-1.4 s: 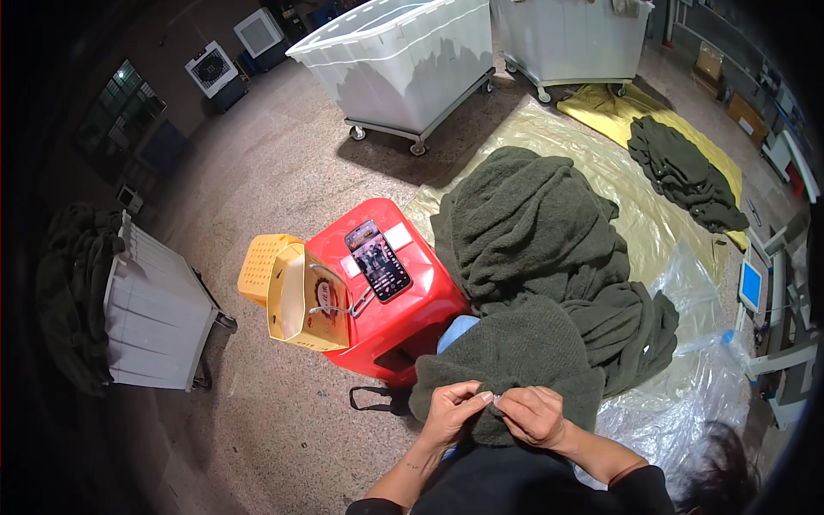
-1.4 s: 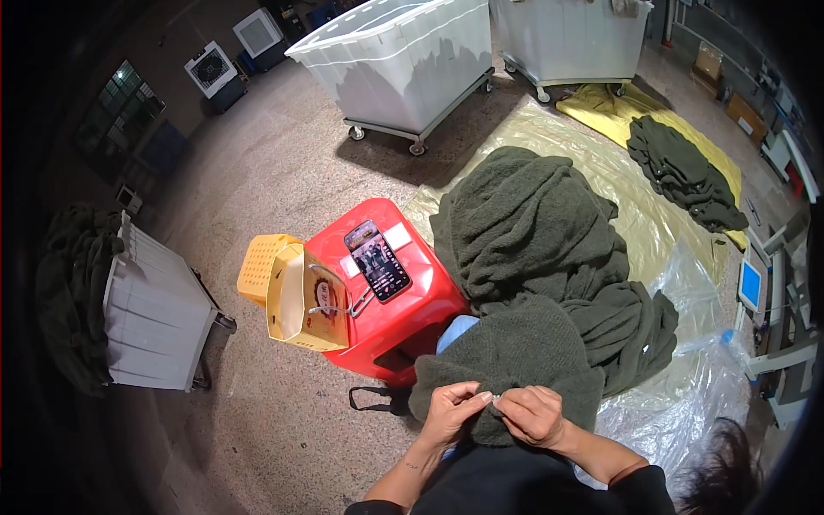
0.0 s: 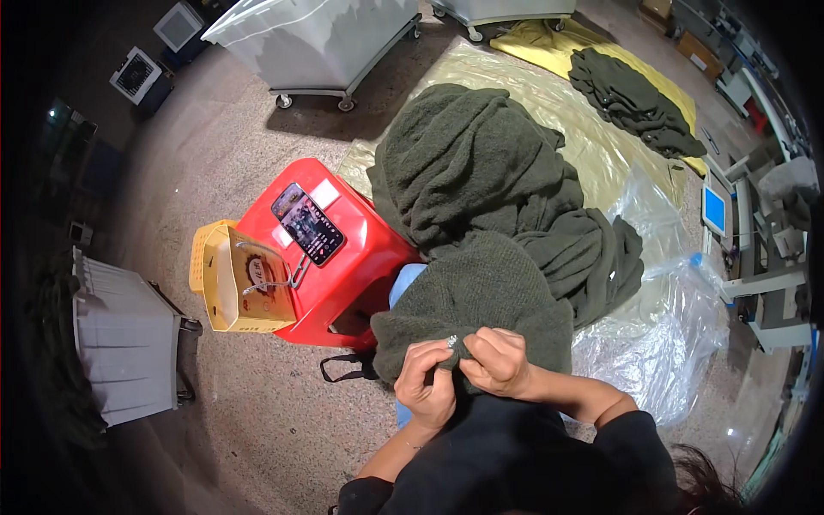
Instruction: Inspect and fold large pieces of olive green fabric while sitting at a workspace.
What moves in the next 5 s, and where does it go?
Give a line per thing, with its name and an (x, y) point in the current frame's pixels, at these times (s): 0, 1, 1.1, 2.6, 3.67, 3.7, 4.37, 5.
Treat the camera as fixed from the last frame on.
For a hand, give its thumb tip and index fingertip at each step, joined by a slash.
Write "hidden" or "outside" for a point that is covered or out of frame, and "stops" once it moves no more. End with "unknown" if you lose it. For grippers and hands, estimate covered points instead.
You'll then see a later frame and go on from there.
olive green knit garment: (476, 306) (465, 321) (465, 324) (464, 310) (478, 302) (480, 302) (460, 306) (469, 304)
left hand: (448, 353)/(446, 350) (411, 335)/(423, 331) (412, 330)/(425, 327) (418, 340)/(420, 331) (430, 338)/(434, 335) (434, 338)/(438, 334) (449, 365)/(450, 356) (441, 344)/(444, 333)
right hand: (466, 352)/(472, 346) (482, 297)/(476, 277) (462, 312)/(451, 281) (472, 342)/(475, 327) (483, 355)/(468, 346) (476, 358)/(463, 350) (479, 360)/(459, 349) (460, 351)/(471, 352)

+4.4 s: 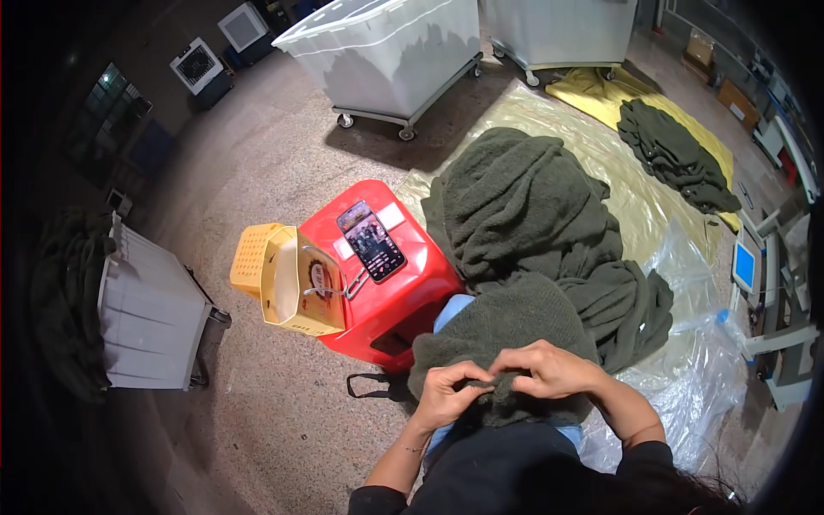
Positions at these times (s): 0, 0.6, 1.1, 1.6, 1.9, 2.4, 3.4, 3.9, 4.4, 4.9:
olive green knit garment: (505, 332) (512, 332) (518, 328) (515, 325) (502, 352) (510, 323) (507, 329) (516, 342) (522, 327) (503, 322)
left hand: (485, 387)/(488, 378) (481, 367)/(485, 357) (470, 367)/(473, 363) (468, 367)/(470, 356) (458, 360)/(460, 356) (475, 359)/(473, 349) (463, 354)/(458, 345) (440, 347)/(446, 348) (474, 359)/(477, 353) (487, 373)/(487, 366)
right hand: (515, 384)/(499, 371) (498, 375)/(508, 376) (499, 371)/(498, 362) (516, 353)/(513, 340) (506, 340)/(502, 324) (488, 347)/(494, 349) (493, 375)/(497, 363) (574, 337)/(574, 324) (499, 380)/(496, 371) (515, 375)/(503, 364)

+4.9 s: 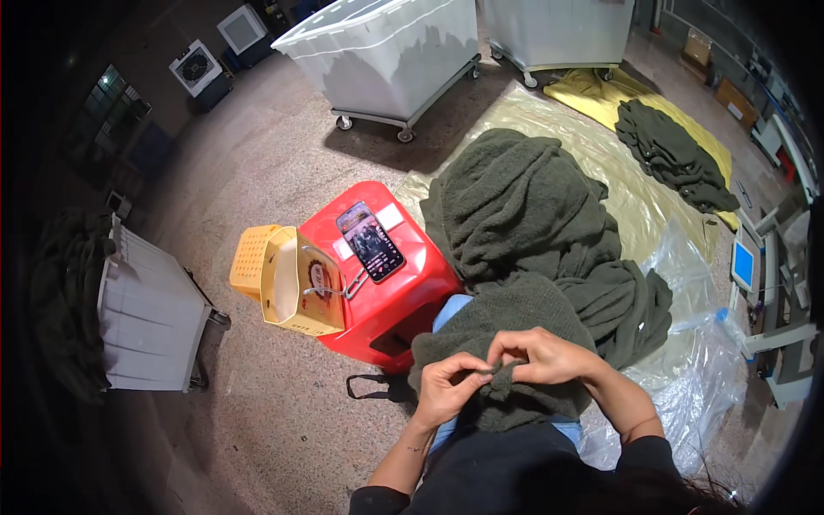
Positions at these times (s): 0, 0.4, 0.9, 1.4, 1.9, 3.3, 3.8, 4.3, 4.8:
olive green knit garment: (502, 322) (505, 331) (517, 328) (518, 332) (518, 332) (507, 353) (493, 350) (513, 309) (504, 315)
left hand: (486, 373)/(486, 366) (484, 372)/(486, 366) (477, 365)/(475, 362) (478, 372)/(477, 370) (479, 367)/(483, 366) (408, 375)/(407, 364) (444, 351)/(444, 353) (467, 355)/(466, 342) (465, 347)/(465, 339)
right hand: (515, 375)/(502, 364) (509, 380)/(507, 374) (507, 374)/(503, 360) (491, 394)/(507, 383) (499, 376)/(501, 369) (572, 344)/(563, 328) (508, 349)/(497, 326) (480, 336)/(487, 338) (476, 351)/(481, 342)

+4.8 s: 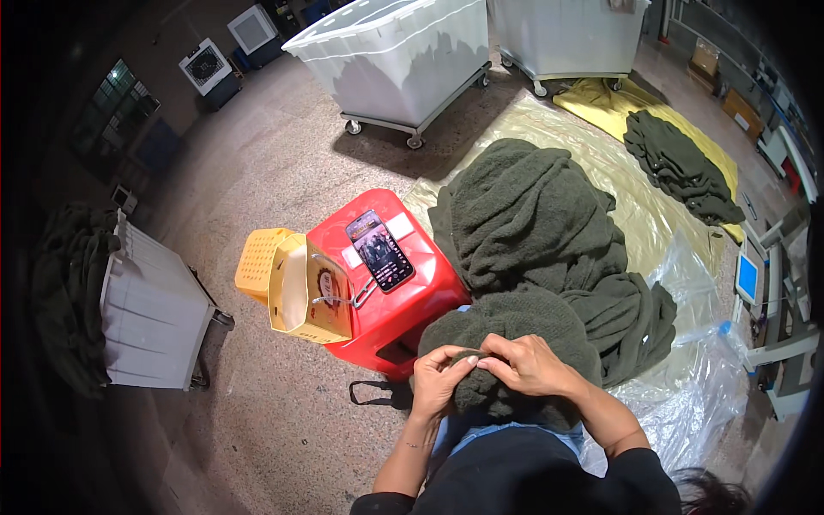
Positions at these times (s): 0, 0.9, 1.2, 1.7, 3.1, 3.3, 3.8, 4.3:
olive green knit garment: (512, 328) (503, 354) (506, 353) (512, 336) (505, 344) (591, 212) (660, 137) (646, 153)
left hand: (472, 359)/(472, 351) (428, 363)/(434, 351) (425, 355)/(438, 352) (477, 363)/(478, 355) (489, 427)/(498, 411) (468, 385)/(469, 374) (470, 375)/(472, 370) (462, 378)/(463, 375)
right hand: (483, 364)/(489, 354) (549, 349)/(552, 341) (551, 354)/(547, 338) (504, 379)/(502, 370) (550, 400)/(527, 390) (707, 86)/(706, 60) (594, 291)/(596, 283) (609, 335)/(621, 335)

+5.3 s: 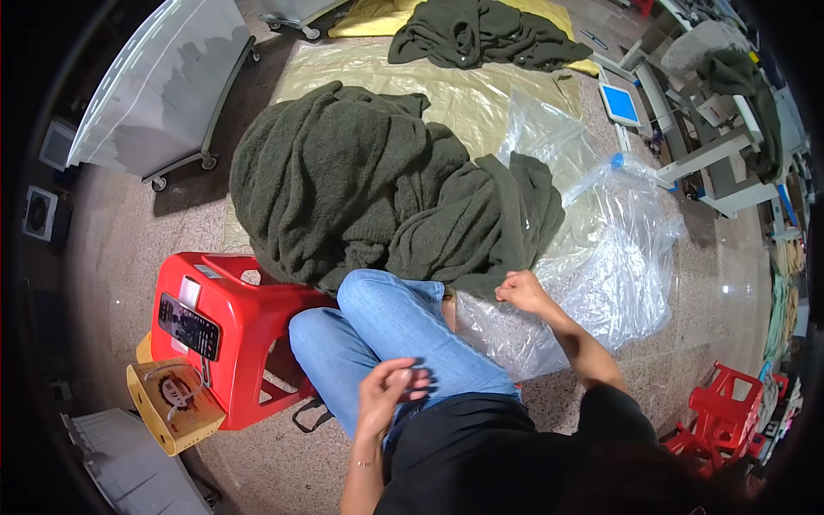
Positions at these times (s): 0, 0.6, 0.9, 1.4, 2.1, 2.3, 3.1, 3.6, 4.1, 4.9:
olive green knit garment: (479, 232) (400, 504) (344, 491) (370, 431) (318, 448) (308, 456) outside (304, 443) outside outside
left hand: (403, 369)/(411, 362) (407, 410)/(411, 384) (236, 504)/(232, 474) (304, 398)/(292, 392) (349, 412)/(352, 409) (328, 417)/(329, 407) (233, 397)/(238, 385) (320, 368)/(299, 367) (319, 388)/(313, 384) (344, 390)/(338, 379)
right hand: (502, 294)/(506, 296) (460, 326)/(443, 314) (443, 326)/(421, 298) (392, 330)/(387, 312) (379, 314)/(356, 296) (375, 338)/(367, 322) (488, 348)/(449, 319) (453, 261)/(428, 241) (401, 407)/(380, 418) (366, 396)/(343, 395)

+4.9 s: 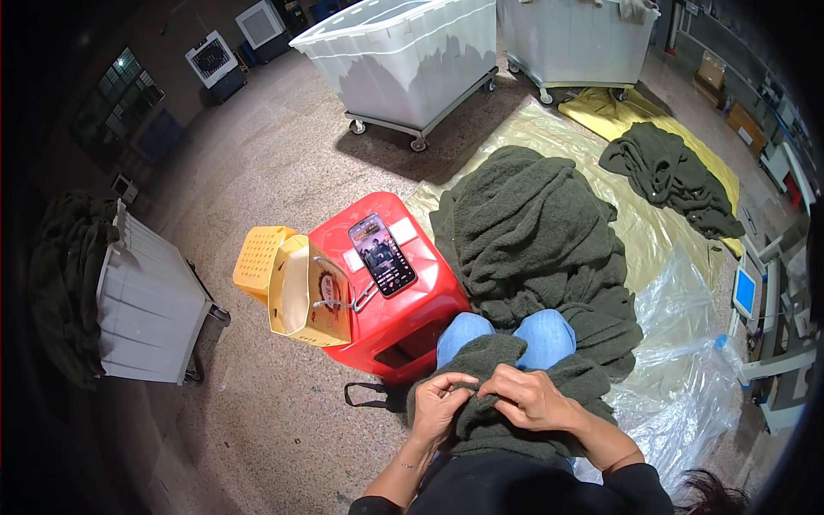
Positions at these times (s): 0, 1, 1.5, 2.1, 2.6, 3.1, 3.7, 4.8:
olive green knit garment: (509, 412) (529, 387) (527, 393) (518, 392) (528, 382) (502, 394) (509, 404) (510, 397)
left hand: (469, 391)/(473, 380) (474, 379)/(475, 372) (479, 390)/(479, 379) (479, 399)/(485, 391) (486, 388)/(483, 384) (461, 393)/(461, 379) (478, 391)/(479, 383) (430, 381)/(435, 370)
right hand: (497, 402)/(487, 391) (500, 416)/(496, 404) (504, 396)/(496, 386) (503, 409)/(503, 400) (500, 391)/(500, 377) (540, 355)/(537, 344) (487, 369)/(494, 367) (546, 369)/(543, 359)

